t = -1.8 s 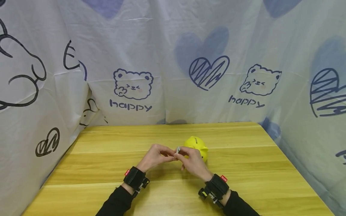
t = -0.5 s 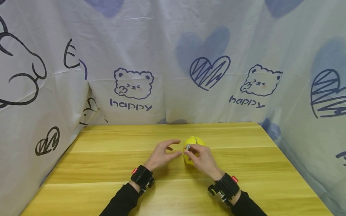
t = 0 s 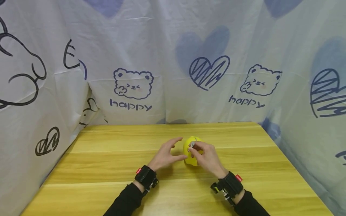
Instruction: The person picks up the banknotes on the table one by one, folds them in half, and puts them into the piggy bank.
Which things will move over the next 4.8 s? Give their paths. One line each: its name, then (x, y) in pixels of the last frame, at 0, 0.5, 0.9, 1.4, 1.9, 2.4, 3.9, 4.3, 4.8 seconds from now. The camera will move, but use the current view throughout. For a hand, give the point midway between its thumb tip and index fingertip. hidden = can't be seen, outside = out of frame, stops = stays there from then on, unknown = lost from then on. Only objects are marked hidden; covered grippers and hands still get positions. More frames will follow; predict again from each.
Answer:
small folded banknote: (192, 145) (198, 141) (204, 136) (206, 135) (205, 136) (203, 136) (197, 136) stops
left hand: (183, 145) (186, 144) (188, 143) (192, 140) (195, 142) stops
right hand: (187, 147) (192, 143) (197, 138) (200, 137) (198, 137) (197, 137) (194, 138) (193, 138) (194, 133)

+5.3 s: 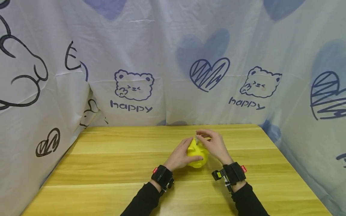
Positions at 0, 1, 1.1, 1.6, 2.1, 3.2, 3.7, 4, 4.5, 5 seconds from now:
right hand: (194, 132) (193, 135) (193, 135) (193, 137) stops

